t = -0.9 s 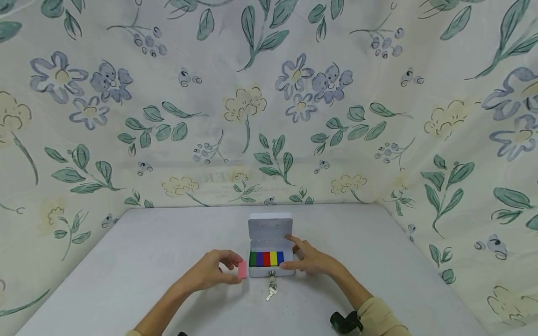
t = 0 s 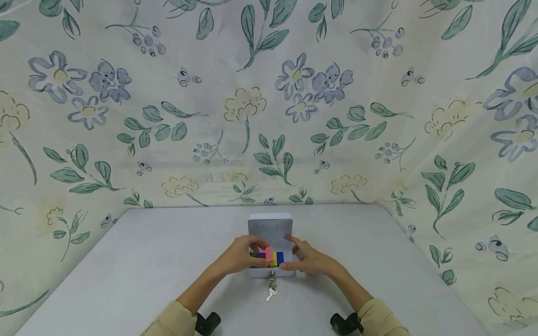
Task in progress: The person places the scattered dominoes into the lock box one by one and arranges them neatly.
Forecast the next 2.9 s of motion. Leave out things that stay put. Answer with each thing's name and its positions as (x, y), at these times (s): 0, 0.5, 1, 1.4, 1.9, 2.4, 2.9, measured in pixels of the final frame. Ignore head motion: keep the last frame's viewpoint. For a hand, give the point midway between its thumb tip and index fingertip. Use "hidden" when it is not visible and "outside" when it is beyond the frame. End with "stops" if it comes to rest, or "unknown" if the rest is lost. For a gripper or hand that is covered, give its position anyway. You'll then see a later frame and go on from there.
pink domino: (269, 254) (279, 253) (284, 252) (286, 254) stops
left hand: (264, 255) (273, 254) (277, 254) (279, 255) (281, 257) stops

